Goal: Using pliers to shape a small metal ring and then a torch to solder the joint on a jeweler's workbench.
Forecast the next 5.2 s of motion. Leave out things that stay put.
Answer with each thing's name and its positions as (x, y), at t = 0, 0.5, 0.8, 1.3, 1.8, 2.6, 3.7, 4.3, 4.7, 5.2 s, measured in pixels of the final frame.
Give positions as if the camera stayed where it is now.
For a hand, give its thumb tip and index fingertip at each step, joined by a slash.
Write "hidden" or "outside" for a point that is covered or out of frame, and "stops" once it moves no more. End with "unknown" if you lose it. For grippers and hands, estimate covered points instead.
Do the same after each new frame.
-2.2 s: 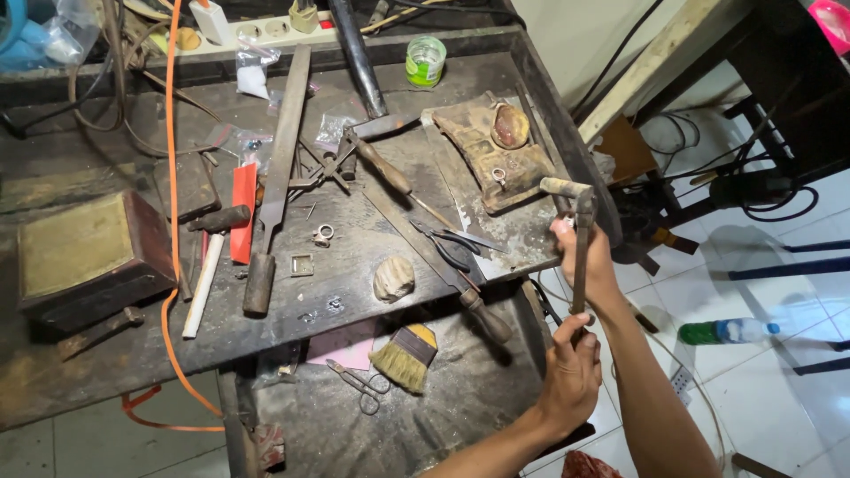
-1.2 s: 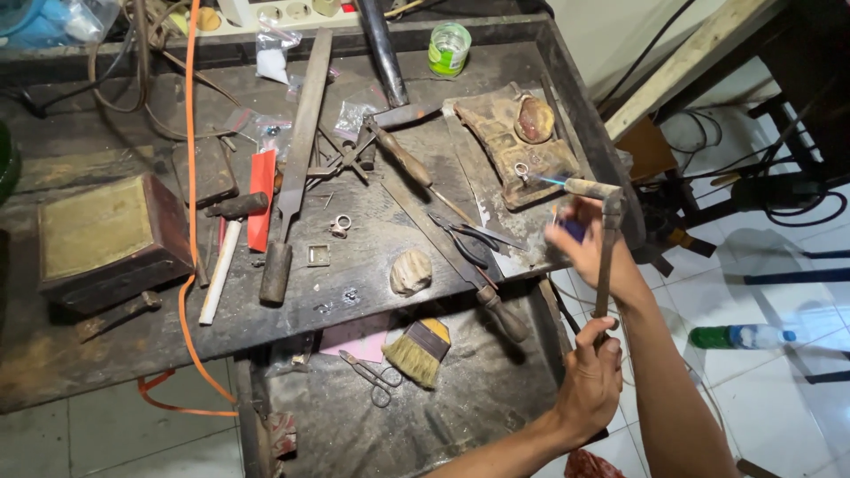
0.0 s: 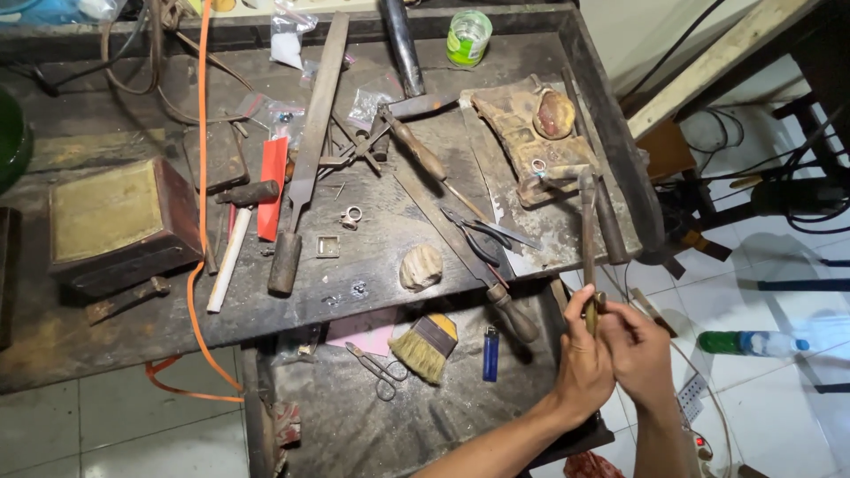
metal gas soldering torch: (588, 243) (607, 236) (592, 238) (595, 246) stops
left hand: (605, 322)/(590, 289) (612, 347)/(586, 287) (574, 411)/(581, 341) (434, 290)/(432, 283) (416, 266)/(411, 258) (407, 261)/(402, 252) (420, 273)/(410, 262) (425, 279)/(413, 263) stops
right hand: (606, 319)/(595, 306) (602, 302)/(601, 290) (600, 298)/(620, 273) (603, 302)/(610, 289) (599, 301)/(608, 293) (604, 302)/(614, 295) stops

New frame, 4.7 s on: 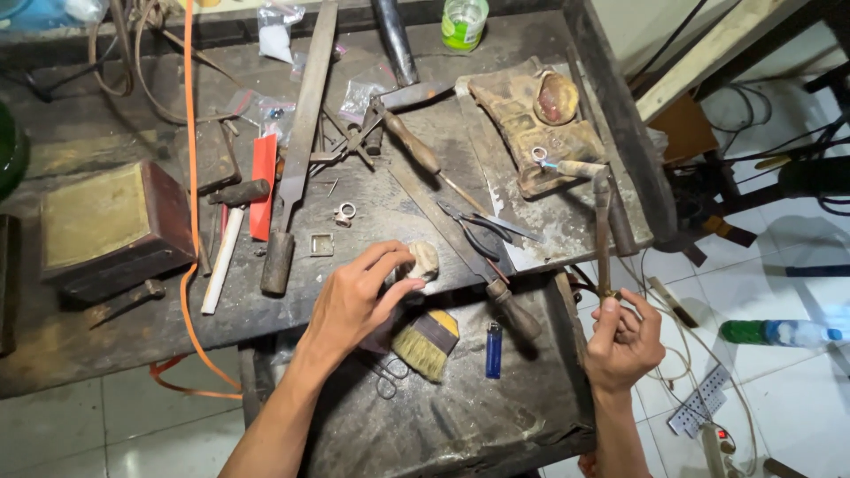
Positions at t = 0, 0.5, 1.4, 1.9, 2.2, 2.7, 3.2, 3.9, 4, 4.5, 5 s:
left hand: (420, 280)/(414, 262) (418, 280)/(414, 261) (421, 281)/(411, 263) (421, 279)/(409, 262) (422, 281)/(410, 264) (421, 279)/(413, 263) (413, 272)/(410, 263) (415, 274)/(409, 270) (413, 274)/(408, 274) (404, 310)/(412, 344) (395, 320)/(402, 332)

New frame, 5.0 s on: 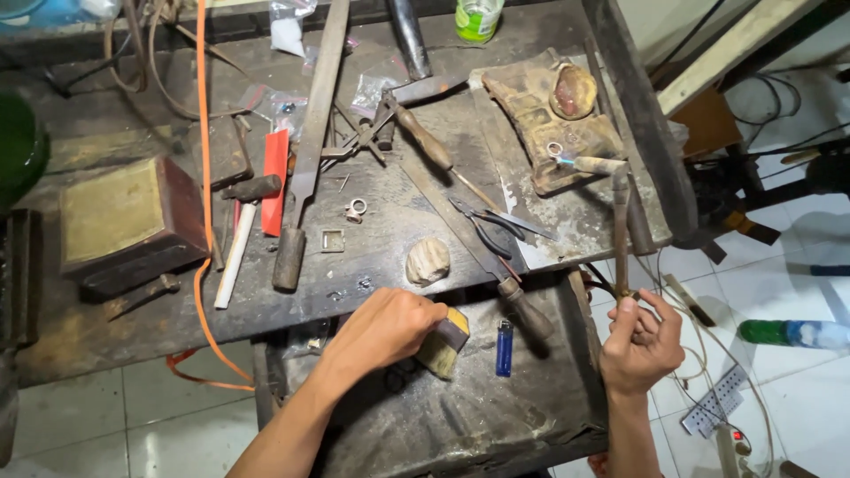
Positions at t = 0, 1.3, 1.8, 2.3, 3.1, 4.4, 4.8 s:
left hand: (404, 317)/(412, 330) (423, 309)/(414, 331) (425, 309)/(413, 328) (421, 311)/(414, 326) (424, 310)/(417, 329) (425, 310)/(413, 324) (417, 308)/(412, 328)

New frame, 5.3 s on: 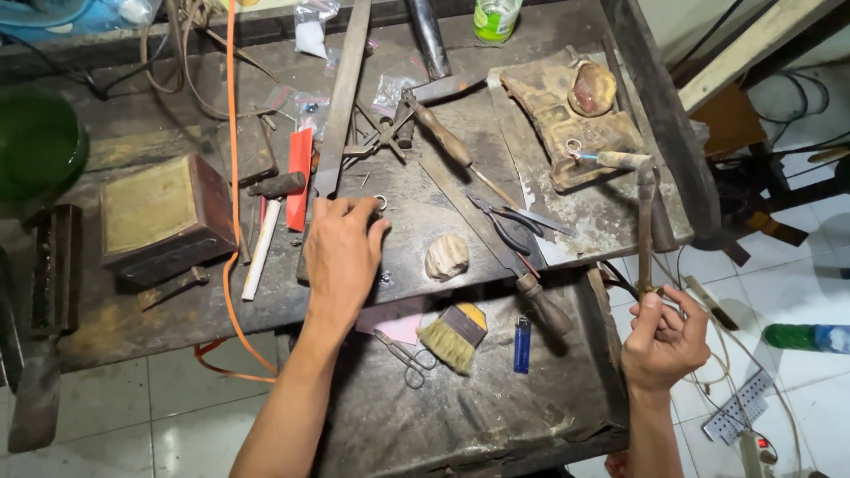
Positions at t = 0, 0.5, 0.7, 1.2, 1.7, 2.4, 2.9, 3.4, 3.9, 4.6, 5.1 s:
silver ring with setting: (380, 203) (380, 203) (380, 203) (400, 198) (433, 236) (425, 231) (421, 224) (422, 225) (417, 226) hidden hidden
left hand: (386, 221)/(374, 205) (399, 202)/(374, 198) (401, 212)/(377, 191) (396, 204)/(392, 193) (422, 239)/(424, 229) (412, 242)/(421, 214) (409, 238)/(419, 207) (409, 234)/(418, 202) (409, 231)/(415, 204) (413, 243)/(424, 237) (408, 241)/(423, 233)

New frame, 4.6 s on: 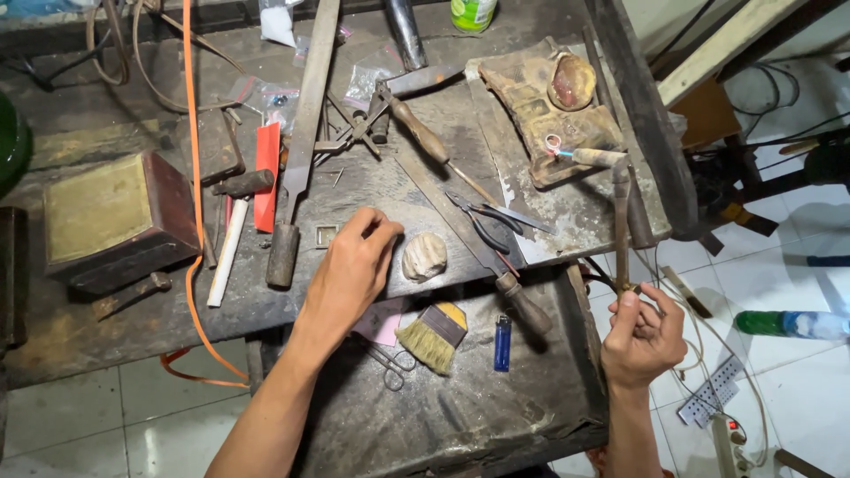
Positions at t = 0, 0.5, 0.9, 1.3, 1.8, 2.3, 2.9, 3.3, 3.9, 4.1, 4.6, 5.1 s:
left hand: (389, 243)/(401, 236) (385, 241)/(400, 233) (385, 244)/(398, 237) (384, 242)/(395, 236) (384, 241)/(391, 223) (382, 240)/(389, 222) (383, 241)/(391, 230) (385, 236)/(389, 226) (387, 237)/(389, 227) (383, 240)/(394, 235) stops

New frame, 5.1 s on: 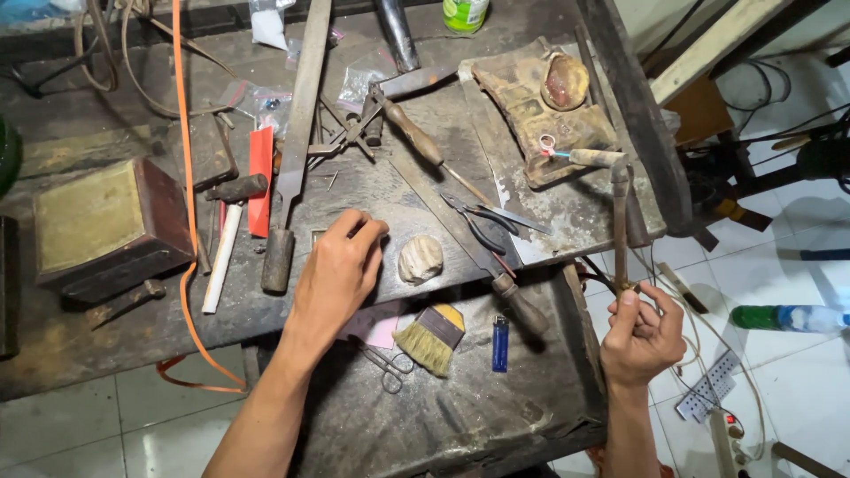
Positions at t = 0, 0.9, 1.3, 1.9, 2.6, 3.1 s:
left hand: (375, 246)/(386, 237) (378, 243)/(388, 238) (370, 240)/(385, 236) (366, 244)/(379, 240) (368, 245)/(380, 243) (356, 244)/(363, 231)
right hand: (634, 290)/(647, 283) (635, 292)/(648, 285) (635, 292)/(647, 285) (631, 290)/(642, 282) (629, 286)/(639, 280) (659, 276)/(656, 295)

